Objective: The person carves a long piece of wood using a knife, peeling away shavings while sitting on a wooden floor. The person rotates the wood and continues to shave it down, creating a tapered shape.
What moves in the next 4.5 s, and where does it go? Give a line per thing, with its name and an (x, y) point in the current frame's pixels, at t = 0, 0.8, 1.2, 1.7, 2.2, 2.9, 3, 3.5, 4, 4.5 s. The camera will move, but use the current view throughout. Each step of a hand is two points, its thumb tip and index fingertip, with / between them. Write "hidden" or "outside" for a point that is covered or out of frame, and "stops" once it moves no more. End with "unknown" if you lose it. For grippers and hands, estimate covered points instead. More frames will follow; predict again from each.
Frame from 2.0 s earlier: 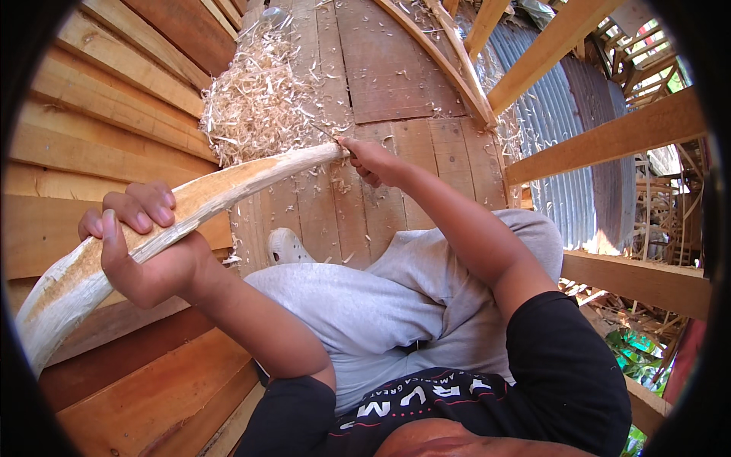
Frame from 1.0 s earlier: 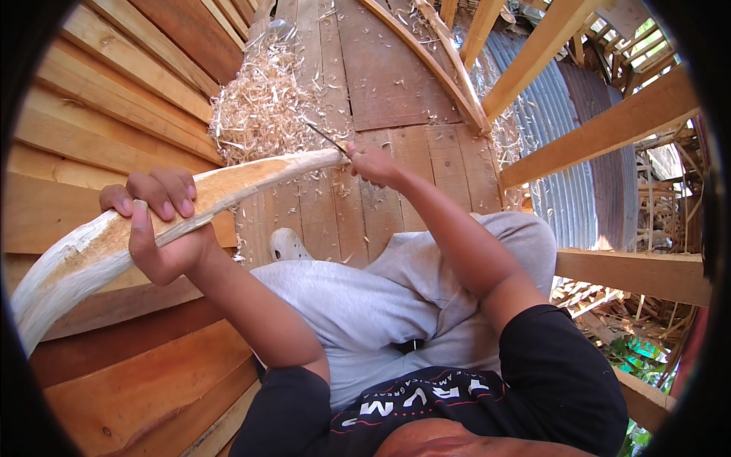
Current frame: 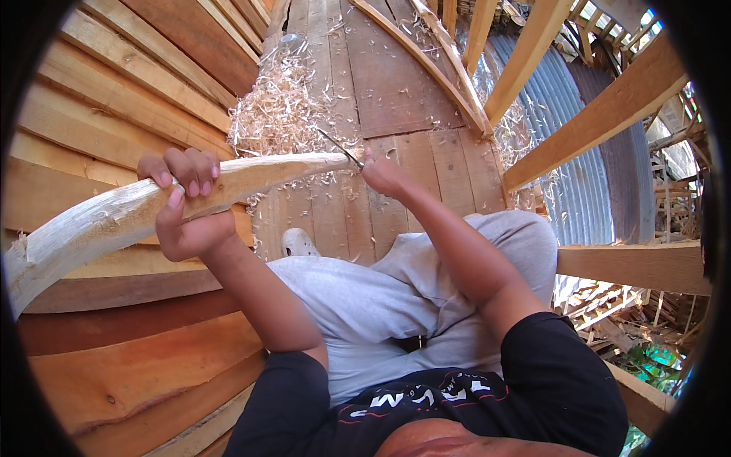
long pale carved wooden pole: (234, 181) (262, 177) (261, 190) (267, 179) (258, 186) (255, 190) (255, 187) (254, 186) (232, 188) (259, 160)
metal-bladed knife: (347, 153) (336, 156) (307, 165) (341, 151) (343, 159) (324, 164) (327, 159) (364, 152) (365, 144) (366, 137)
left hand: (179, 201)/(165, 180) (209, 217)/(185, 193) (208, 224)/(185, 201) (213, 220)/(190, 195) (208, 222)/(187, 200) (207, 228)/(182, 203) (208, 226)/(184, 201) (207, 226)/(187, 204) (188, 204)/(167, 173) (198, 128)/(201, 140)
right hand: (361, 152)/(364, 168) (353, 148)/(360, 165) (343, 155)/(351, 169) (362, 148)/(365, 161) (357, 155)/(366, 167) (352, 155)/(360, 166) (355, 154)/(363, 165) (373, 144)/(387, 160) (380, 130)/(385, 148) (367, 145)/(378, 166)

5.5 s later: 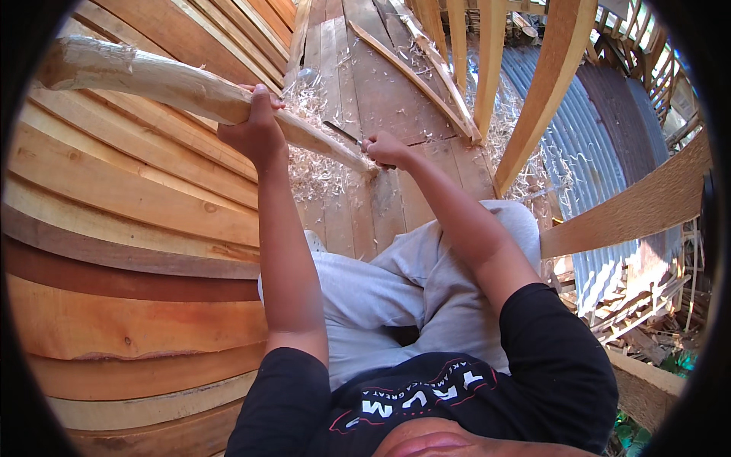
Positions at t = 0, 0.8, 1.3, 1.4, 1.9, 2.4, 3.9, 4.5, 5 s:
long pale carved wooden pole: (279, 122) (281, 118) (283, 116) (286, 116) (296, 115) (303, 118) (277, 140) (300, 120) (288, 125)
metal-bladed knife: (352, 138) (334, 122) (346, 139) (349, 127) (367, 155) (373, 160) (316, 149) (377, 165) (338, 144)
left hand: (261, 87)/(255, 89) (268, 78)/(252, 78) (264, 78)/(252, 79) (264, 78)/(252, 78) (274, 72)/(261, 71) (284, 64)/(272, 69) (251, 97)/(241, 104) (274, 77)/(262, 80) (248, 82)/(241, 88)
right hand: (358, 144)/(365, 155) (348, 131)/(355, 149) (352, 146)/(362, 153) (352, 145)/(362, 154) (372, 147)/(381, 172) (377, 164)/(382, 180) (334, 149)/(341, 160) (373, 166)/(379, 184) (345, 145)/(353, 160)

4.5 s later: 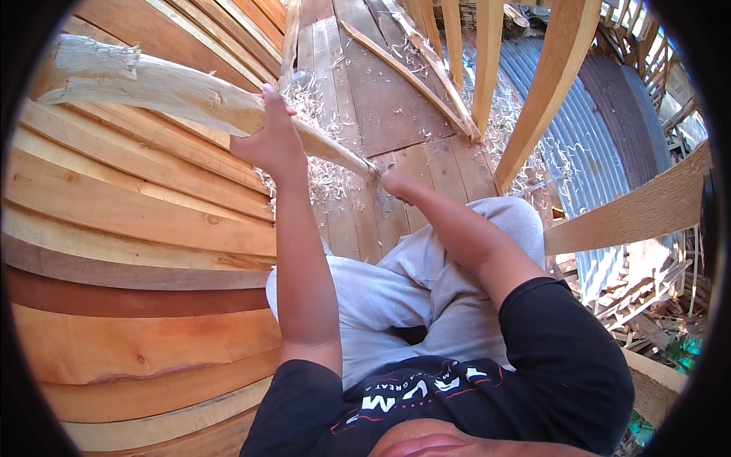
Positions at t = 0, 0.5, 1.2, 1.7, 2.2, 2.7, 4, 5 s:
long pale carved wooden pole: (299, 134) (287, 138) (287, 149) (286, 152) (296, 142) (289, 148) (281, 163) (275, 186)
metal-bladed knife: (376, 170) (336, 152) (336, 158) (314, 154) (344, 157) (346, 155) (372, 176) (353, 180)
left hand: (271, 90)/(258, 94) (244, 97)/(237, 103) (239, 108)/(230, 115) (243, 112)/(237, 117) (253, 99)/(244, 106) (238, 114)/(234, 120) (256, 142)/(243, 153) (230, 177)/(229, 190)
right hand: (371, 172)/(379, 189) (343, 153)/(351, 167) (342, 160)/(349, 167) (333, 160)/(339, 165) (349, 162)/(359, 170) (350, 161)/(353, 169) (374, 182)/(377, 186) (362, 178)/(369, 188)

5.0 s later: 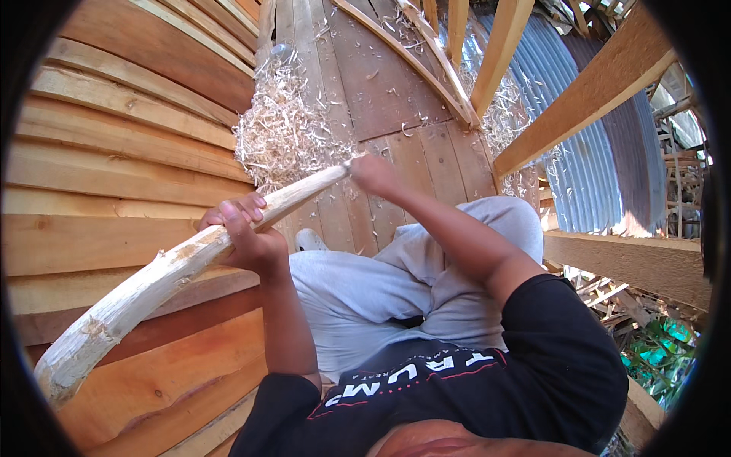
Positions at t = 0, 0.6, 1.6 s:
long pale carved wooden pole: (274, 207) (271, 214) (237, 223)
metal-bladed knife: (346, 167) (354, 162) (358, 154)
left hand: (221, 203)/(221, 217) (227, 218)/(220, 230) (205, 228)/(195, 227)
right hand: (356, 166)/(363, 174) (366, 162)/(372, 171) (369, 156)/(375, 166)

